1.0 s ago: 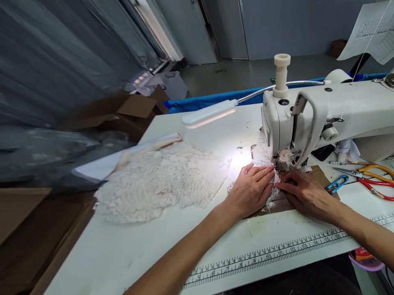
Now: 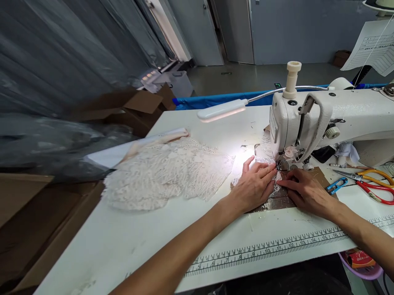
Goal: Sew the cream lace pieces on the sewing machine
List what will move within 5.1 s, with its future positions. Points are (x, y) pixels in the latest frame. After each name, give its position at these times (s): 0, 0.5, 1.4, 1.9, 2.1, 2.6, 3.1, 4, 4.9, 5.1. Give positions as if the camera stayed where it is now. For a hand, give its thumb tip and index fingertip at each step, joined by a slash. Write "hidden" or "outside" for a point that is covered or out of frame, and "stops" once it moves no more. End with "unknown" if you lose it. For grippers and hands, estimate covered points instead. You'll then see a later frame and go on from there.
cream lace piece: (267, 174) (267, 173) (267, 169) (269, 173) (269, 174) (269, 175) (269, 174) (271, 169) (268, 162) (268, 163)
left hand: (273, 180)/(281, 172) (274, 179)/(280, 172) (273, 171)/(275, 165) (277, 174)/(279, 174) (276, 171)/(277, 173) (276, 172)/(276, 173) (274, 172)/(275, 172) (277, 179)/(278, 179) (280, 174)/(279, 172) (279, 171)/(274, 164)
right hand: (288, 187)/(276, 184) (289, 186)/(276, 182) (292, 178)/(282, 174) (292, 175)/(284, 178) (294, 176)/(283, 176) (292, 175)/(282, 174) (292, 176)/(284, 176) (302, 177)/(287, 176) (334, 185)/(333, 188) (314, 188)/(313, 186)

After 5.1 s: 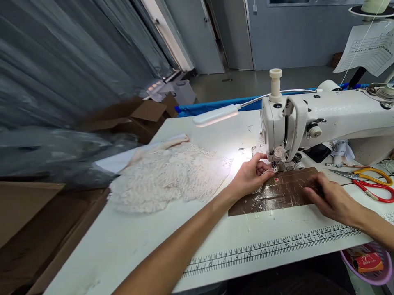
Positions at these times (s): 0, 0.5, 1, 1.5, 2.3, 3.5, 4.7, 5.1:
cream lace piece: (263, 164) (261, 165) (260, 166) (260, 165) (266, 172) (264, 166) (262, 162) (262, 162)
blue thread snips: hidden (281, 170) (277, 170) (275, 169) hidden (317, 167) stops
left hand: (274, 172)/(270, 166) (270, 170)/(267, 164) (269, 171)/(266, 163) (272, 172)/(267, 162) (273, 172)/(272, 171) (270, 180)/(272, 180) (270, 180)/(270, 180) (272, 182)/(271, 175)
right hand: (308, 187)/(307, 185) (279, 171)/(286, 177) (274, 172)/(280, 169) (271, 172)/(278, 166) (294, 166)/(290, 169) (290, 173)/(281, 175) (282, 181)/(274, 177) (287, 181)/(274, 173)

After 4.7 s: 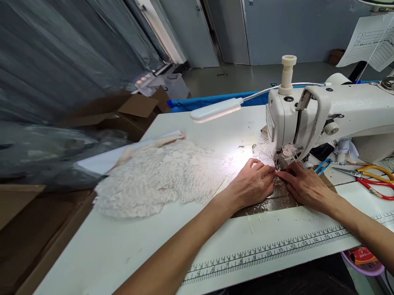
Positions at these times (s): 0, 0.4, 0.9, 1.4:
left hand: (274, 179)/(273, 179) (276, 181)/(273, 174) (278, 180)/(273, 172) (275, 177)/(273, 168)
right hand: (286, 180)/(277, 176) (291, 180)/(277, 172) (291, 163)/(293, 173) (296, 169)/(293, 170)

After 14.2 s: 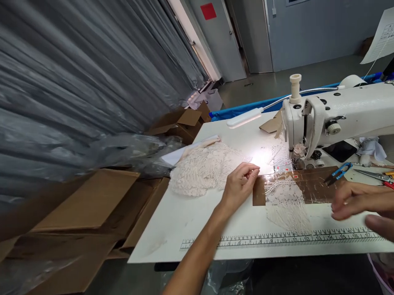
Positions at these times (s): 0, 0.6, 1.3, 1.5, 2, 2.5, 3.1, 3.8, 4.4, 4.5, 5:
cream lace piece: (286, 202) (290, 205) (203, 221) (206, 212) stops
cream lace piece: hidden hidden hidden (236, 167) (236, 170) (248, 181) (291, 207) (299, 207) (285, 186) (284, 183) (288, 182)
left hand: (260, 171)/(262, 175) (274, 188)/(276, 191) (223, 178)/(227, 173) (229, 173)/(231, 176) (233, 174)/(233, 174) (254, 171)/(251, 177) (290, 183)/(287, 185) (300, 199)/(297, 192) (289, 161)/(283, 163) (290, 160)/(283, 164) (293, 186)/(289, 175)

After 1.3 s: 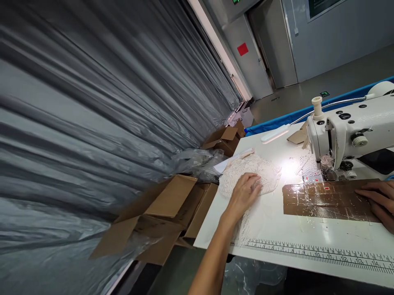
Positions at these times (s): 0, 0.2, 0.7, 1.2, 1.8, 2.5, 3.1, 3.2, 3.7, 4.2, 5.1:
cream lace piece: (245, 218) (247, 210) stops
cream lace piece: hidden (268, 175) (268, 177) (279, 188) (323, 218) (330, 217) (315, 196) (313, 192) (317, 192) (312, 195) (315, 196)
left hand: (258, 184)/(260, 180) (262, 180)/(264, 182) (265, 181)/(265, 181) (283, 179)/(281, 184) (320, 192)/(317, 195) (330, 209)/(327, 201) (317, 170)/(312, 172) (319, 169)/(311, 173) (323, 196)/(319, 184) (321, 191)/(327, 188) (321, 192)/(324, 192)

